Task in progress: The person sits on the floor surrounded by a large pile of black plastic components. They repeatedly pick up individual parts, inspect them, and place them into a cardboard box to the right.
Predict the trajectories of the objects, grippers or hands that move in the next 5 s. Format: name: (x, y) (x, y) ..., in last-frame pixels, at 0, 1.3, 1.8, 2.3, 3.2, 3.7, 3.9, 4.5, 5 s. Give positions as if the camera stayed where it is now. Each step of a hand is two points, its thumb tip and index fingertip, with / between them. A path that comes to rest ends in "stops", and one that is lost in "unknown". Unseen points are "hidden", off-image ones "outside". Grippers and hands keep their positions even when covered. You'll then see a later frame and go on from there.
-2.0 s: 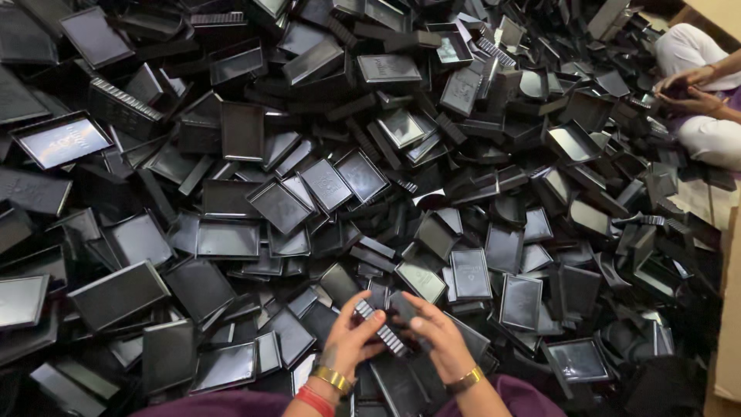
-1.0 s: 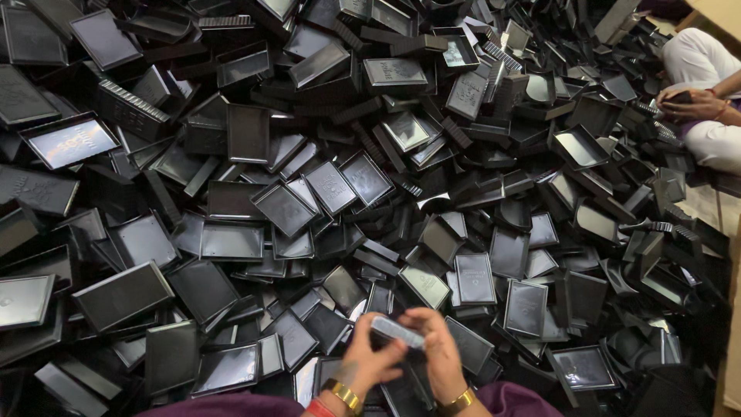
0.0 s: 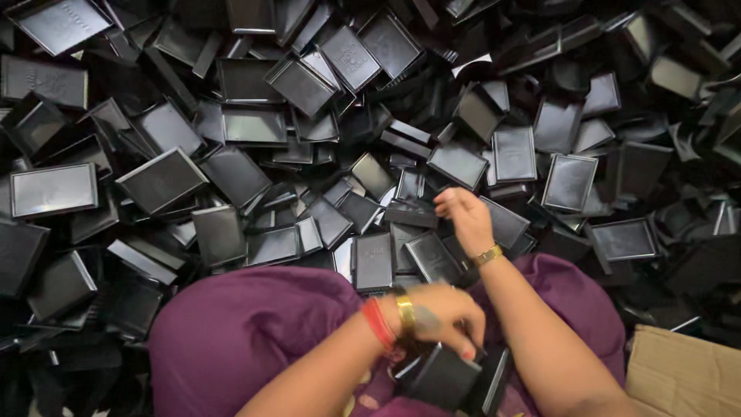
black ribbed plastic case: (443, 376) (439, 376) (439, 376) (439, 376) (417, 371) (405, 369) (401, 388) hidden hidden
black plastic case: hidden (444, 283) (548, 272) hidden hidden hidden hidden hidden hidden
black plastic case: hidden (384, 269) (364, 242) (435, 264) hidden hidden hidden hidden hidden
black plastic case: hidden hidden hidden hidden hidden hidden hidden (446, 263) (396, 221)
left hand: (467, 359)/(473, 342) (386, 268)/(373, 210) (370, 234)/(360, 227) (434, 264)/(430, 227) (425, 251)/(410, 204) (425, 236)/(442, 200) (433, 220)/(444, 208) (438, 256)/(428, 220) (395, 215)/(386, 199)
right hand: (449, 190)/(438, 198) (435, 291)/(434, 259) (554, 251)/(542, 240) (498, 284)/(527, 223) (469, 309)/(468, 288) (436, 380)/(431, 318) (430, 403)/(411, 335) (487, 282)/(496, 259) (434, 254)/(449, 235)

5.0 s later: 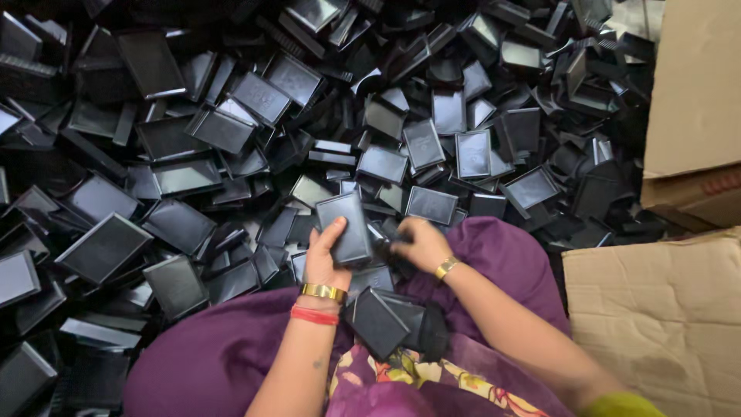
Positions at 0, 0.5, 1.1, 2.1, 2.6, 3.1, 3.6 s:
black plastic case: (345, 228) (379, 249) outside hidden hidden hidden hidden
bunch of black plastic cases: (384, 322) (384, 322) (384, 322) (393, 342) (205, 334) (172, 231) hidden
black plastic case: hidden hidden hidden (454, 264) (379, 295) (375, 300) (639, 112)
left hand: (341, 222)/(331, 212) (379, 252)/(358, 218) (282, 227)/(287, 217) (401, 349)/(392, 297) (283, 302)/(267, 205) (201, 227)/(211, 210) (235, 198)/(234, 192)
right hand: (391, 250)/(399, 230) (376, 284)/(403, 245) outside (459, 267)/(446, 240) (389, 306)/(380, 277) (367, 315)/(364, 282) (617, 157)/(654, 117)

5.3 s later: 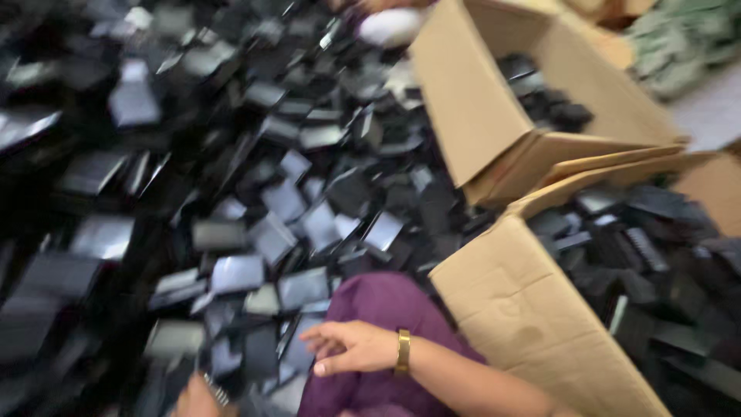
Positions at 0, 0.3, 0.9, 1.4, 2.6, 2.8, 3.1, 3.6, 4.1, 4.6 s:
black ribbed plastic case: hidden hidden hidden (329, 333) (271, 328) (254, 324) (250, 330) (250, 338) (252, 342) (267, 313)
glossy black plastic tray: hidden hidden hidden hidden outside outside outside outside outside (254, 391)
left hand: (234, 381)/(172, 381) (279, 372)/(270, 346) (300, 383)/(259, 358) (274, 350)/(246, 344) (219, 389)/(211, 350) (222, 377)/(190, 354) (244, 337)/(243, 334) (245, 337)/(220, 345) (224, 334)/(234, 355) (281, 413)/(265, 403)
right hand: (326, 363)/(310, 329) (335, 378)/(327, 348) (448, 161)/(436, 164) (356, 337)/(352, 332) (276, 310)/(265, 325) (261, 309)/(247, 321) (262, 322)/(247, 317) (260, 323)/(245, 321) (261, 324)/(254, 313) (270, 281)/(264, 280)

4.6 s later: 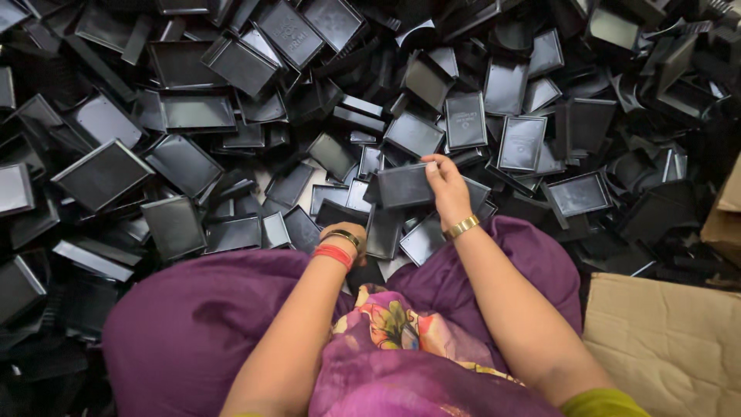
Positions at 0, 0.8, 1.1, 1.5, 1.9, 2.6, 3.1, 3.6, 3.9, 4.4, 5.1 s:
black ribbed plastic case: (405, 185) (390, 173) (365, 172) (333, 159) (319, 160) (344, 160) (375, 189) (503, 163) outside hidden hidden
glossy black plastic tray: (365, 240) (373, 199) (366, 189) (342, 167) (331, 163) (335, 164) (377, 190) (521, 162) outside hidden hidden
black plastic tray: hidden hidden hidden (395, 202) (388, 191) (394, 192) (381, 208) (503, 163) outside hidden hidden
glossy black plastic tray: hidden hidden hidden hidden hidden hidden hidden hidden hidden (334, 220) (349, 170)
left hand: (362, 266)/(354, 249) (368, 192)/(347, 175) (361, 180)/(342, 167) (330, 158)/(316, 159) (311, 157)/(308, 160) (312, 165)/(329, 164) (368, 190)/(350, 163) (333, 164)/(328, 159) (343, 168)/(335, 160) (368, 263)/(367, 236) (308, 160)/(335, 137)
right hand: (428, 160)/(421, 155) (416, 180)/(401, 176) (390, 213)/(382, 210) (383, 248)/(389, 223) (398, 202)/(405, 199) (393, 203)/(409, 165) (386, 204)/(389, 164) (548, 163)/(535, 154) outside (462, 155)/(462, 153) (397, 219)/(411, 215)

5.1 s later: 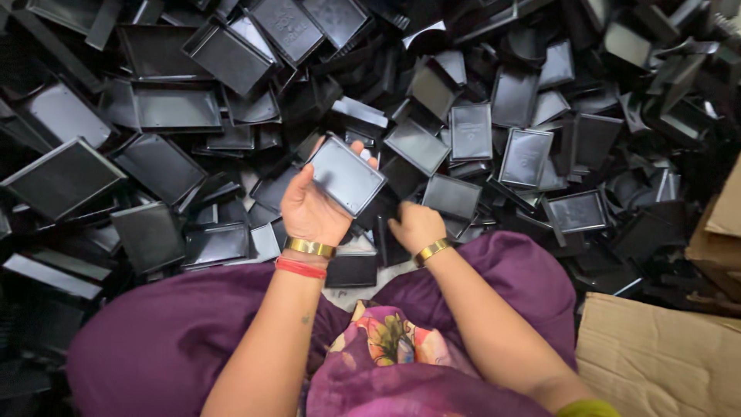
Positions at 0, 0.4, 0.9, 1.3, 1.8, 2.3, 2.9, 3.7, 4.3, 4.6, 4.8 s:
glossy black plastic tray: (345, 176) (384, 197) (367, 201) hidden hidden hidden hidden hidden hidden hidden hidden
black plastic case: (391, 237) (428, 185) (432, 176) (417, 191) (428, 172) (418, 194) (392, 201) (375, 208) (392, 265) stops
black plastic tray: hidden hidden (388, 249) (352, 197) hidden hidden hidden hidden hidden hidden hidden
black plastic tray: hidden hidden hidden (399, 248) (406, 255) (309, 167) (262, 185) stops
black ribbed plastic case: hidden hidden hidden hidden hidden hidden hidden hidden hidden (367, 218) (371, 201)
left hand: (302, 167)/(332, 141) (382, 217)/(382, 197) (391, 266)/(377, 255) (352, 172)/(356, 179) (427, 253)/(420, 260) (334, 176)/(312, 154) (403, 215)/(376, 177) (379, 188)/(350, 181) (357, 244)/(354, 235) (375, 225)/(342, 209) (368, 194)/(350, 192)
right hand: (389, 223)/(404, 219) (455, 183)/(448, 180) (452, 168)/(446, 160) (419, 187)/(448, 149) (413, 183)/(453, 145) (435, 181)/(433, 152) (405, 200)/(400, 178) (392, 233)/(386, 197) (401, 256)/(400, 231) (386, 247)/(389, 209) (369, 227)/(386, 167)

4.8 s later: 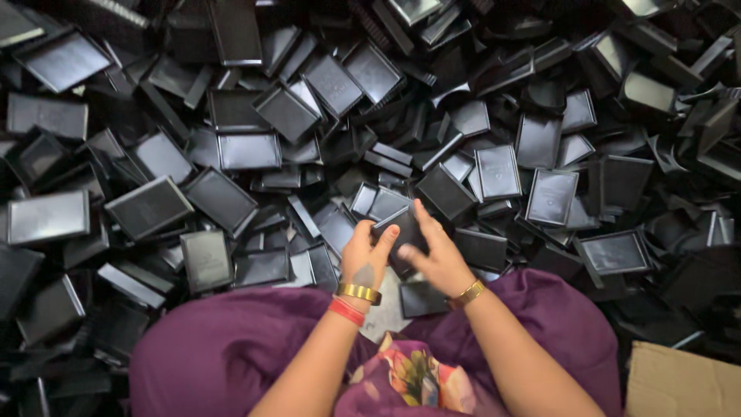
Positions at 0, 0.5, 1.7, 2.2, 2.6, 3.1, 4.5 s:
black ribbed plastic case: (401, 235) (433, 221) (400, 242) (417, 294) (411, 279) stops
black ribbed plastic tray: hidden hidden (395, 212) (395, 212) (386, 221) (369, 197) (389, 220)
left hand: (398, 228)/(382, 228) (364, 170)/(354, 151) (395, 235)/(388, 218) (348, 232)/(350, 217) (363, 237)/(360, 224) (359, 213)/(350, 211) (375, 219)/(369, 187)
right hand: (398, 260)/(416, 204) (439, 216)/(430, 199) (403, 262)/(402, 232) (419, 277)/(427, 268) (404, 252)/(406, 236) (403, 239)/(407, 217) (407, 229)/(397, 213)

